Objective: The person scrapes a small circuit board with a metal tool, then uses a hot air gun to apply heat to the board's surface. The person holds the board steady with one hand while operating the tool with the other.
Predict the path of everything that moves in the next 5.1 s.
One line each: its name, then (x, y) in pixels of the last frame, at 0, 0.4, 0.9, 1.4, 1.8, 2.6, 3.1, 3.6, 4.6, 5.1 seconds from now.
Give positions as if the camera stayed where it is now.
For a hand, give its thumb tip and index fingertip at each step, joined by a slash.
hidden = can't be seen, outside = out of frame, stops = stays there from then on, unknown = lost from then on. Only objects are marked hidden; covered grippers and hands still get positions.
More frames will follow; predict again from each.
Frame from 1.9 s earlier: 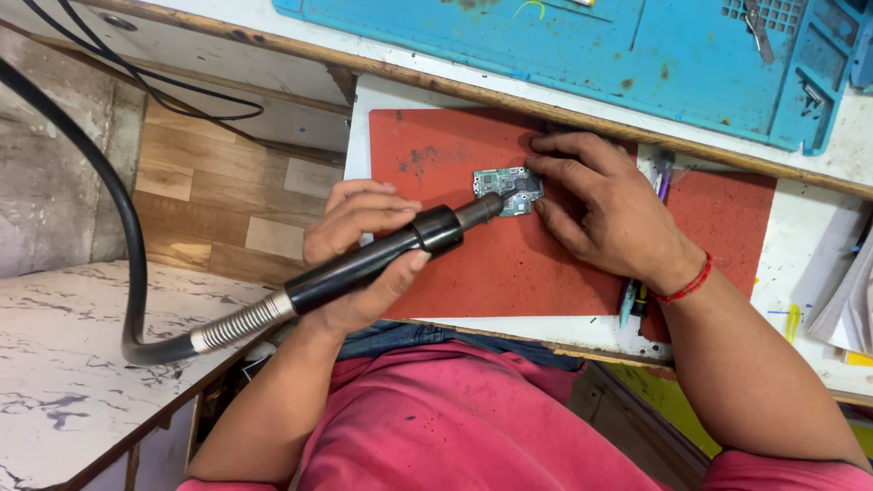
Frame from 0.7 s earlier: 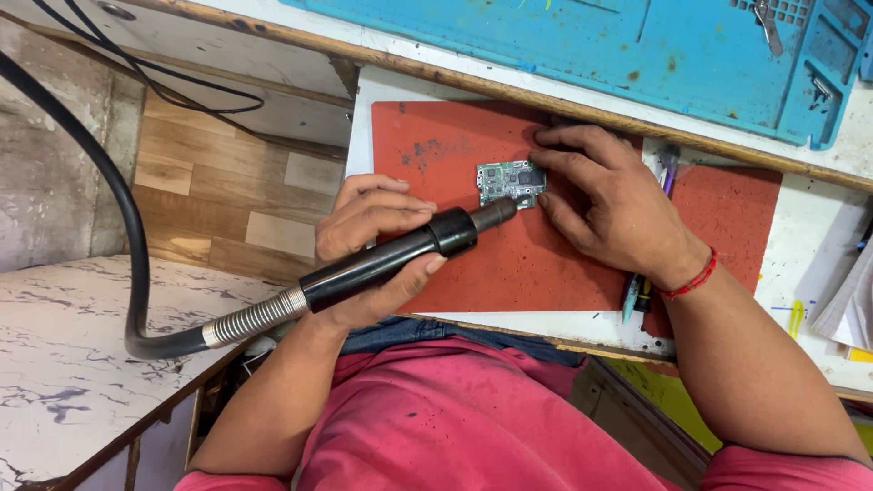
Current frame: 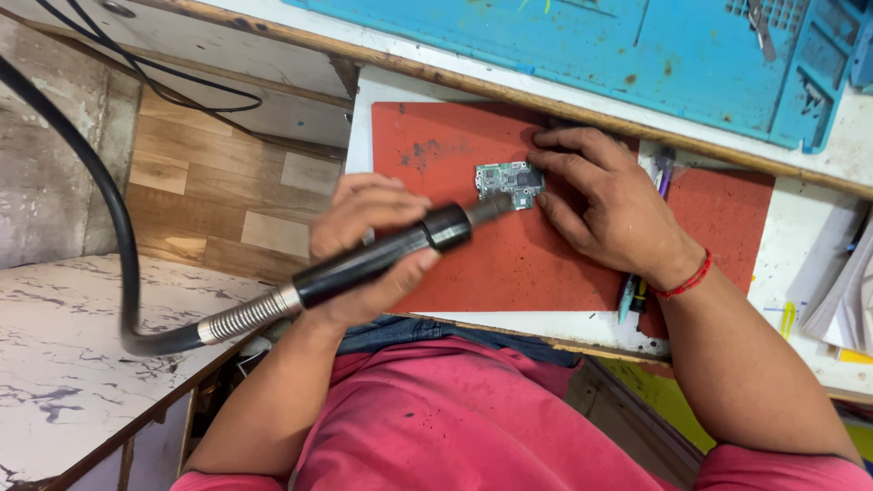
black hot air gun: (382, 255) (380, 246) (352, 236) (358, 242) (381, 264) (370, 267) (362, 257) (358, 244) (376, 256) (378, 252)
small green circuit board: (510, 185) (515, 176) (516, 186) (516, 193) (514, 185) (512, 193) (516, 189) (513, 190) (507, 204) (500, 199)
left hand: (433, 252)/(418, 210) (433, 247)/(418, 208) (411, 231)/(396, 201) (411, 230)/(396, 203) (420, 242)/(404, 213) (411, 244)/(399, 217) (405, 244)/(393, 215) (410, 238)/(395, 207) (432, 262)/(419, 222) (433, 255)/(419, 206)
right hand: (546, 201)/(534, 154) (539, 204)/(531, 146) (530, 214)/(530, 158) (533, 215)/(530, 161) (537, 216)/(527, 161) (536, 218)/(525, 163) (540, 217)/(528, 166) (539, 216)/(528, 162) (542, 215)/(530, 170) (538, 209)/(528, 164)

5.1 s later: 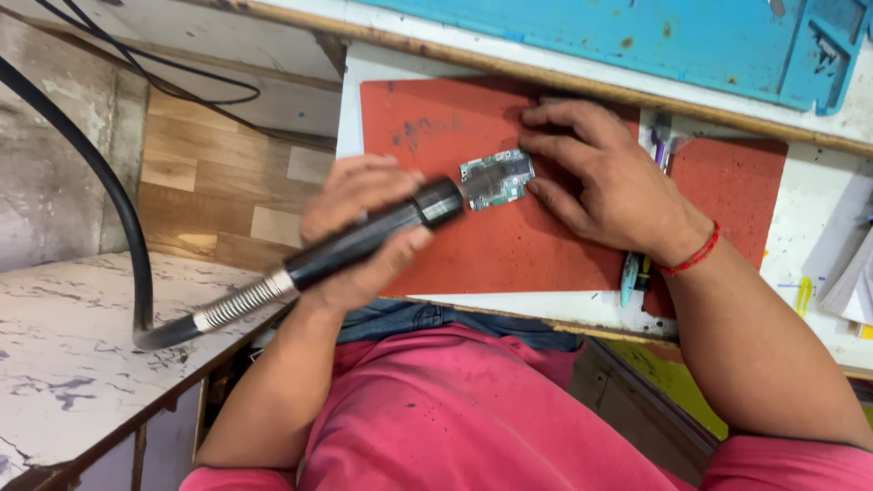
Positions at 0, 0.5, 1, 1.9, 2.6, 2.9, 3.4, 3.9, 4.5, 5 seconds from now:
black hot air gun: (372, 235) (373, 250) (375, 241) (352, 229) (378, 255) (357, 238) (366, 251) (351, 238) (368, 240) (348, 237)
left hand: (428, 236)/(411, 187) (421, 236)/(405, 192) (429, 234)/(412, 184) (409, 222)/(393, 190) (423, 241)/(409, 205) (405, 226)/(391, 195) (413, 242)/(402, 208) (408, 223)/(389, 188) (423, 235)/(407, 197) (390, 213)/(377, 188)

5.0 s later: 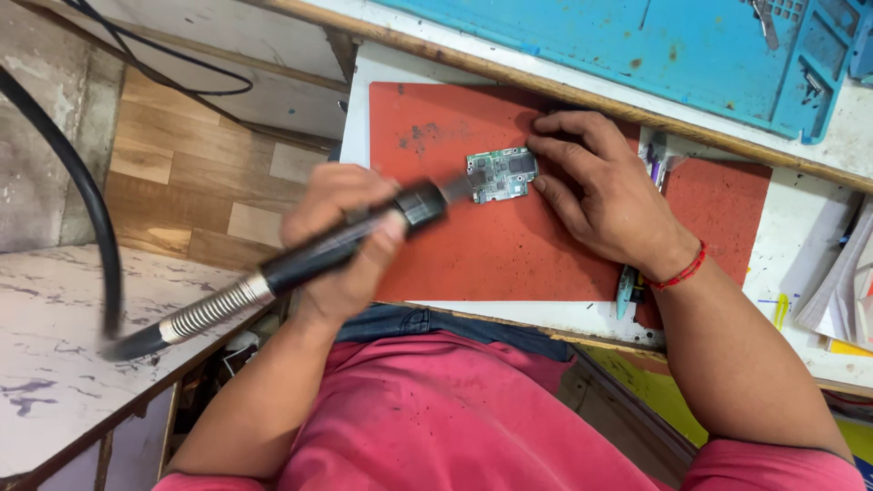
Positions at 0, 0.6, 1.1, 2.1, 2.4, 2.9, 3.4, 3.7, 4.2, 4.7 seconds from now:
black hot air gun: (355, 239) (341, 228) (351, 233) (376, 254) (377, 255) (337, 236) (362, 267) (410, 287) (332, 163) outside
left hand: (399, 216)/(386, 190) (396, 216)/(388, 191) (402, 224)/(395, 196) (424, 241)/(406, 200) (425, 243)/(408, 209) (396, 227)/(379, 196) (410, 256)/(393, 220) (457, 288)/(437, 245) (236, 167)/(281, 154) outside
right hand: (540, 182)/(531, 139) (542, 186)/(528, 142) (540, 191)/(524, 150) (532, 196)/(524, 152) (533, 195)/(524, 150) (534, 190)/(526, 146) (529, 190)/(522, 144) (455, 294)/(431, 224) (571, 278)/(661, 231) (589, 287)/(628, 256)

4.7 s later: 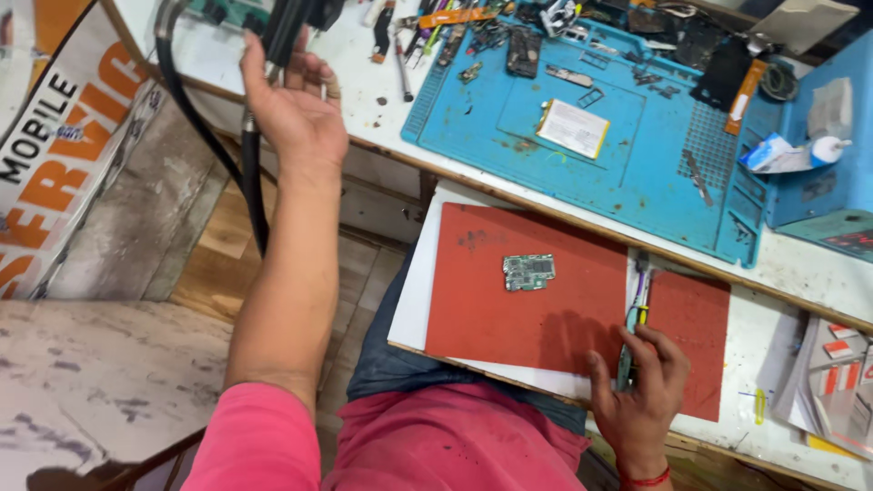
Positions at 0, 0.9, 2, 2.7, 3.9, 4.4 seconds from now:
black hot air gun: (284, 30) (511, 316) (459, 280) (464, 283) (459, 285) (468, 290)
left hand: (248, 41)/(283, 34) (478, 296)/(480, 293) (482, 273)/(482, 256) (485, 270)/(481, 260) (479, 270)/(474, 257) (494, 292)/(485, 270)
right hand: (594, 360)/(625, 336) (522, 351)/(576, 311) (555, 302)/(586, 258) (565, 307)/(587, 257) (562, 284)/(570, 251) (542, 298)/(561, 254)

